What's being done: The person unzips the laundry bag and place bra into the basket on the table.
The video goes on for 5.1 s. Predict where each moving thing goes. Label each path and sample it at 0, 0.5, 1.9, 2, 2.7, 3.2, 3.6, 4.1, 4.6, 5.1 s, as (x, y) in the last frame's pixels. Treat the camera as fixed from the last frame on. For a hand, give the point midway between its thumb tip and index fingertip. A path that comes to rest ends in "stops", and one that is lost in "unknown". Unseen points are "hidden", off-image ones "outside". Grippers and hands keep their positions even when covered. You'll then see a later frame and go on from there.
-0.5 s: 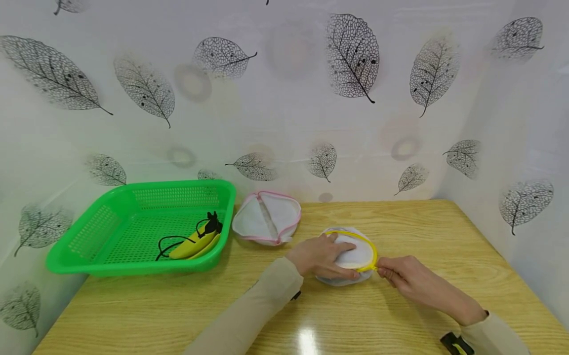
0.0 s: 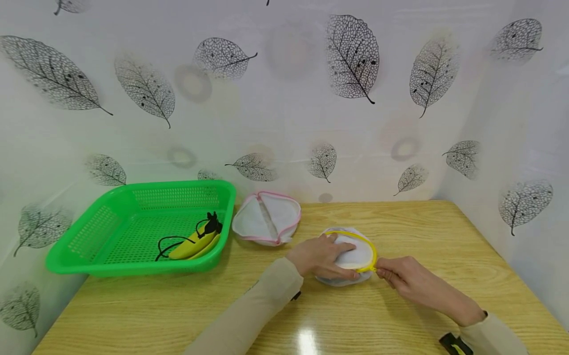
right hand: (379, 277) (377, 279) (373, 282) (372, 282) (369, 282) (367, 288) (379, 272) (372, 268) (367, 260) (366, 275)

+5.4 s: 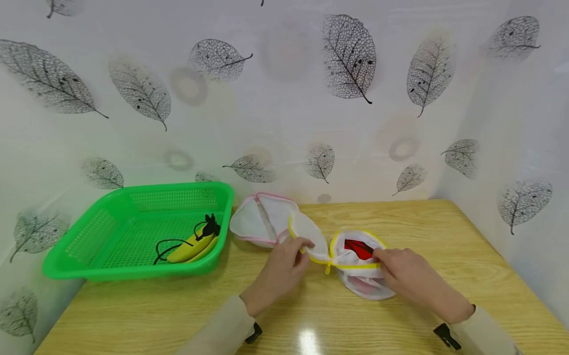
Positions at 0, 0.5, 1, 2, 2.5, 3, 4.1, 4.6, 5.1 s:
white mesh laundry bag with yellow zipper: (354, 264) (352, 262) (342, 267) (344, 264) (350, 260) (356, 250) (366, 251) (371, 251) (391, 239)
red bra with black trim: (358, 248) (355, 241) (353, 254) (351, 251) (368, 254) (381, 242) (398, 227) (406, 224) (413, 222)
left hand: (311, 254) (337, 268) (329, 283) (328, 285) (331, 275) (339, 274) (336, 278) (338, 277) (328, 278)
right hand: (376, 265) (357, 257) (356, 256) (352, 255) (369, 260) (381, 245) (419, 220) (433, 220) (439, 222)

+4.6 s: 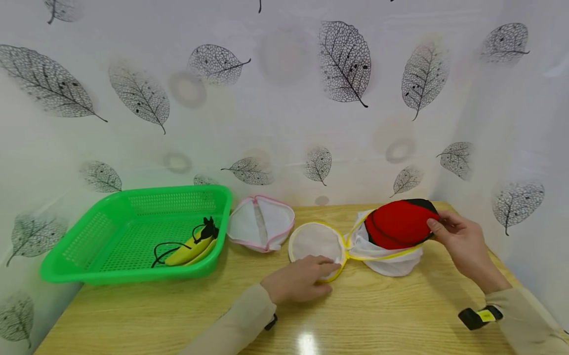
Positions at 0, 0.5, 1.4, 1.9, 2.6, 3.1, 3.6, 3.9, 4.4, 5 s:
white mesh laundry bag with yellow zipper: (366, 249) (390, 232) stops
red bra with black trim: (401, 224) (407, 221) (429, 208) (431, 198) (407, 191) (347, 191) (300, 195) (273, 198) (230, 194) (202, 211)
left hand: (335, 278) (326, 280) (200, 269) (181, 275) (172, 273) (160, 279) stops
right hand: (429, 221) (435, 223) (453, 215) (459, 207) (432, 206) (373, 204) (324, 203) (296, 203) (256, 198) (222, 213)

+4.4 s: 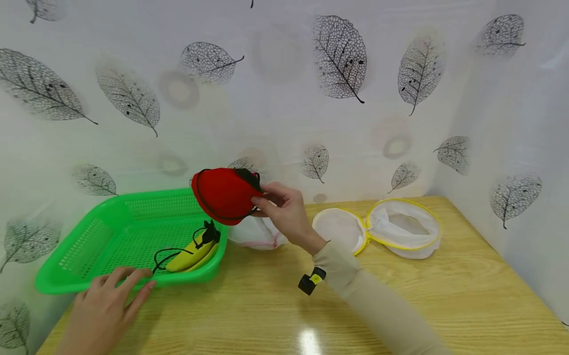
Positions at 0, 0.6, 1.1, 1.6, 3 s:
red bra with black trim: (226, 195) (198, 213) (184, 241) (184, 245) (179, 242)
right hand: (252, 198) (218, 214) (197, 236) (197, 246) (361, 251)

